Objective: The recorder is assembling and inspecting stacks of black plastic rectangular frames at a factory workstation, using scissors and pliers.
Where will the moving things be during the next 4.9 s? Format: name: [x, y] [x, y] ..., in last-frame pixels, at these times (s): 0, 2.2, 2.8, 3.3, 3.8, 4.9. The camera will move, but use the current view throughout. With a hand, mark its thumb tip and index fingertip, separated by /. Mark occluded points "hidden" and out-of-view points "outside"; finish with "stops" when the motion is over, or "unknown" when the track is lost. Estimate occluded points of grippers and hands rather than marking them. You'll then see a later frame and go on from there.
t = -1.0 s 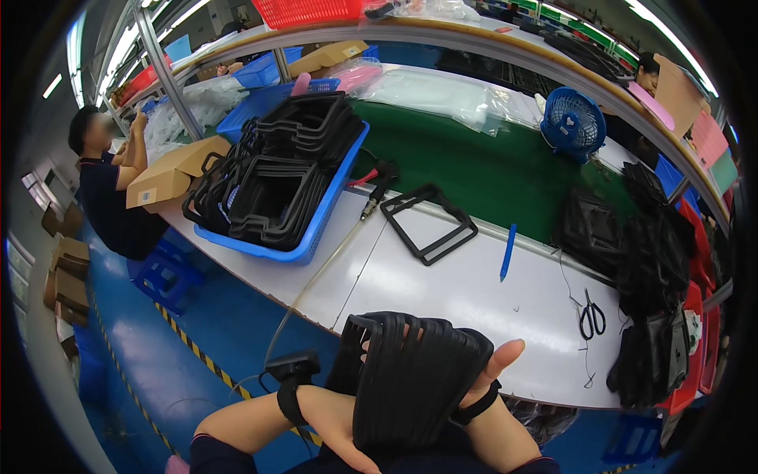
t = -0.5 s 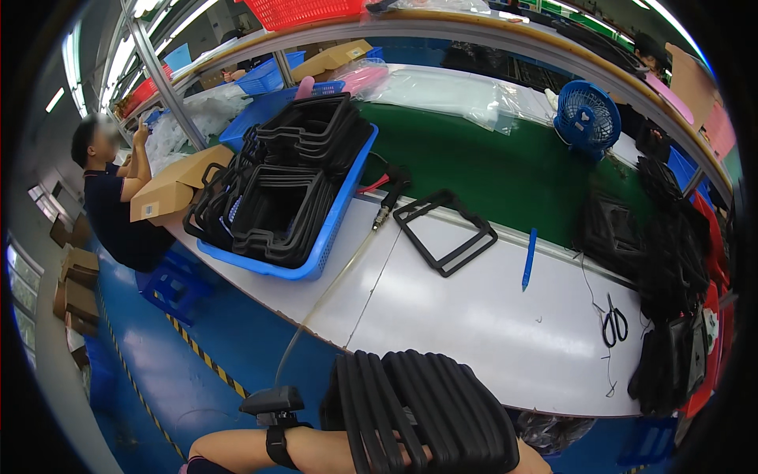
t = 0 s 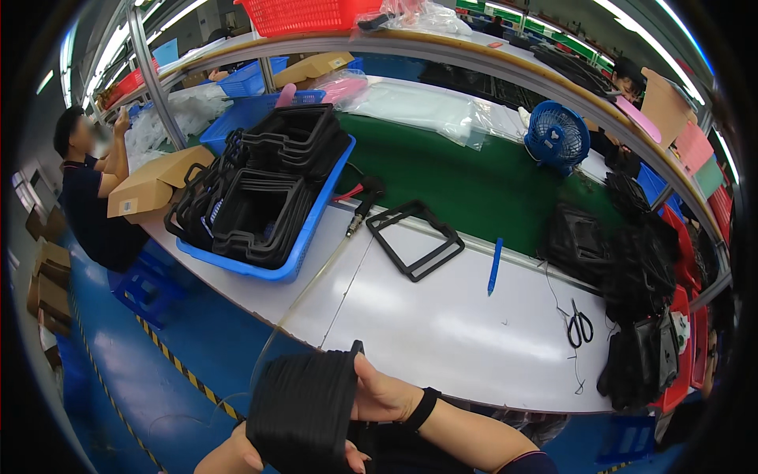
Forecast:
stack of black plastic frames: [303, 409] hidden [161, 367] [167, 397] [176, 425] [172, 441]
air blow gun with red trigger and hose: [368, 197] [368, 197] [376, 195] [427, 185] [298, 466] [260, 460]
right hand: [359, 356]/[307, 376] [517, 437]/[520, 405] [373, 207]/[394, 197] [432, 151]/[420, 151] outside/[298, 460] outside/[258, 447]

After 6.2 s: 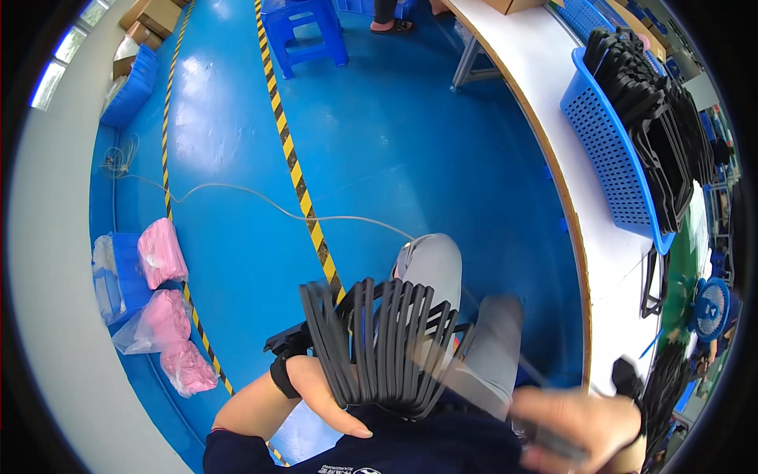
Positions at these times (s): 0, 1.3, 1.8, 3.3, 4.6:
stack of black plastic frames: [379, 346] [384, 285] [428, 277] [448, 308] [422, 320]
air blow gun with red trigger and hose: [535, 431] [630, 405] [611, 381] [598, 275] hidden
left hand: [366, 431]/[414, 388] [278, 224]/[378, 175] [428, 350]/[448, 329] [429, 372]/[441, 373] [296, 208]/[453, 149]
right hand: [525, 467]/[504, 402] [564, 425]/[571, 370] [568, 439]/[576, 386] [550, 376]/[556, 322] outside/[535, 464]

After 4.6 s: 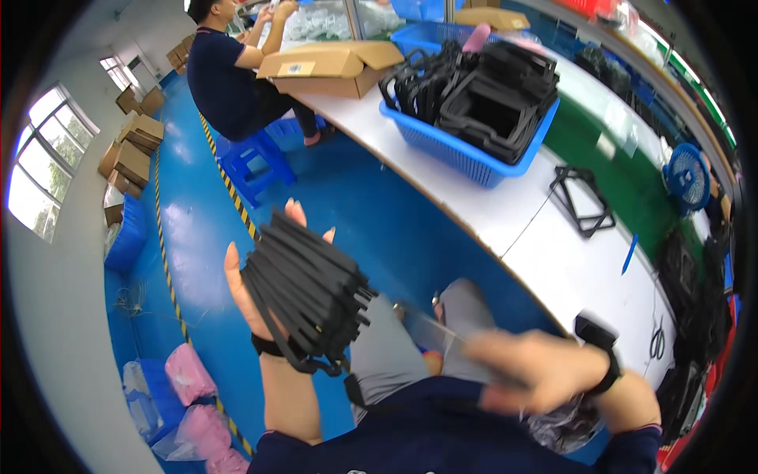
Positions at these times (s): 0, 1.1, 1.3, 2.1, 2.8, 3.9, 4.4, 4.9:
stack of black plastic frames: [308, 290] [311, 145] [331, 105] [288, 106] [299, 133] [259, 118] [226, 149] [228, 137]
left hand: [233, 245]/[284, 209] [235, 120]/[308, 113] [257, 86]/[336, 90] [244, 86]/[320, 88] [224, 131]/[320, 149] [150, 155]/[263, 148] [110, 206]/[211, 159] [121, 193]/[224, 138]
right hand: [487, 430]/[453, 379] [570, 149]/[567, 145] [599, 127]/[596, 126] [304, 101]/[317, 117] [325, 171]/[330, 181] [323, 101]/[324, 103] [285, 135]/[282, 160] [282, 132]/[270, 144]

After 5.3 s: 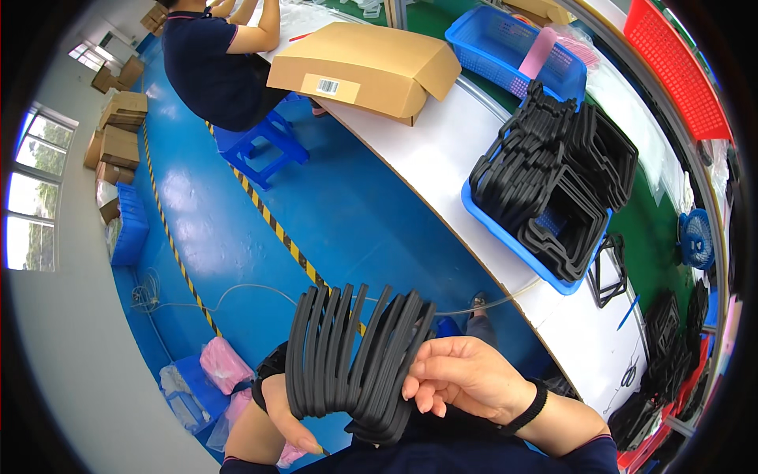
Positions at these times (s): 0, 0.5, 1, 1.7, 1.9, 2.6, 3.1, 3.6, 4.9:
stack of black plastic frames: [358, 361] [357, 356] [353, 355] [358, 359] [357, 359] [352, 362] [348, 365] [353, 366] [334, 367]
left hand: [292, 458]/[370, 399] [286, 445]/[363, 404] [279, 419]/[358, 388] stops
right hand: [420, 362]/[411, 371] [422, 357]/[410, 366] [434, 373]/[415, 367] [431, 390]/[414, 384] [430, 391]/[416, 386] [500, 309]/[488, 313] [420, 379]/[405, 367] [454, 324]/[455, 323] [455, 395]/[447, 387]

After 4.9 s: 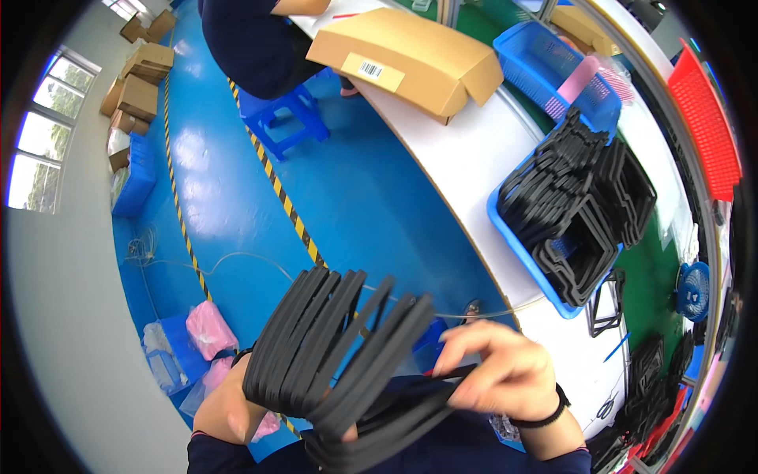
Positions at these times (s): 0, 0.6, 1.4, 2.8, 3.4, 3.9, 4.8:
stack of black plastic frames: [343, 361] [350, 306] [408, 313] [428, 366] [446, 368] [428, 366] [414, 370]
right hand: [462, 402]/[457, 393] [446, 331]/[437, 319] [489, 363]/[520, 272] [486, 386]/[427, 350] [506, 378]/[416, 340] [530, 415]/[396, 383] [443, 445]/[377, 410]

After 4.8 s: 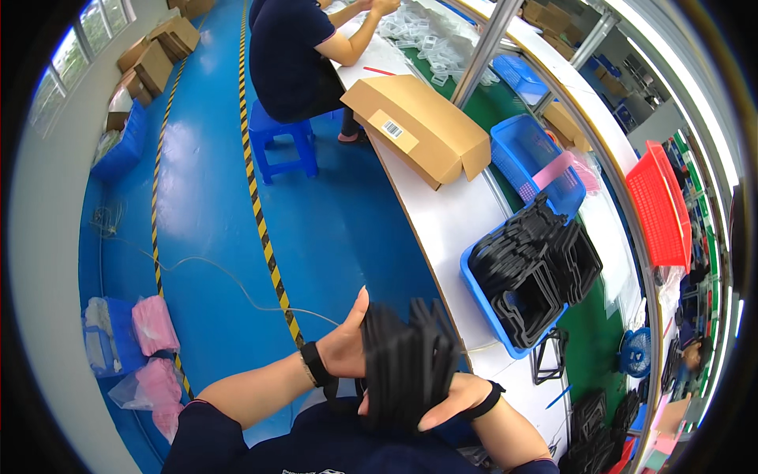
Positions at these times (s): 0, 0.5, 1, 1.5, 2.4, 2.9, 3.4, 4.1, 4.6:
stack of black plastic frames: [406, 365] [404, 339] [402, 352] [407, 352] [341, 347] [296, 356] [314, 334] [320, 327] [329, 332]
left hand: [358, 288]/[420, 317] [385, 316]/[430, 331] [377, 360]/[408, 341] [384, 362]/[417, 338] [325, 388]/[366, 334] [292, 389]/[320, 336] [323, 375]/[346, 325] [337, 373]/[354, 315] [337, 370]/[363, 322]
right hand: [437, 418]/[374, 394] [449, 408]/[405, 359] [436, 351]/[426, 325] [443, 337]/[436, 325] [400, 381]/[409, 325] [355, 372]/[353, 318] [371, 351]/[365, 333] [381, 336]/[379, 334] [429, 323]/[437, 275]

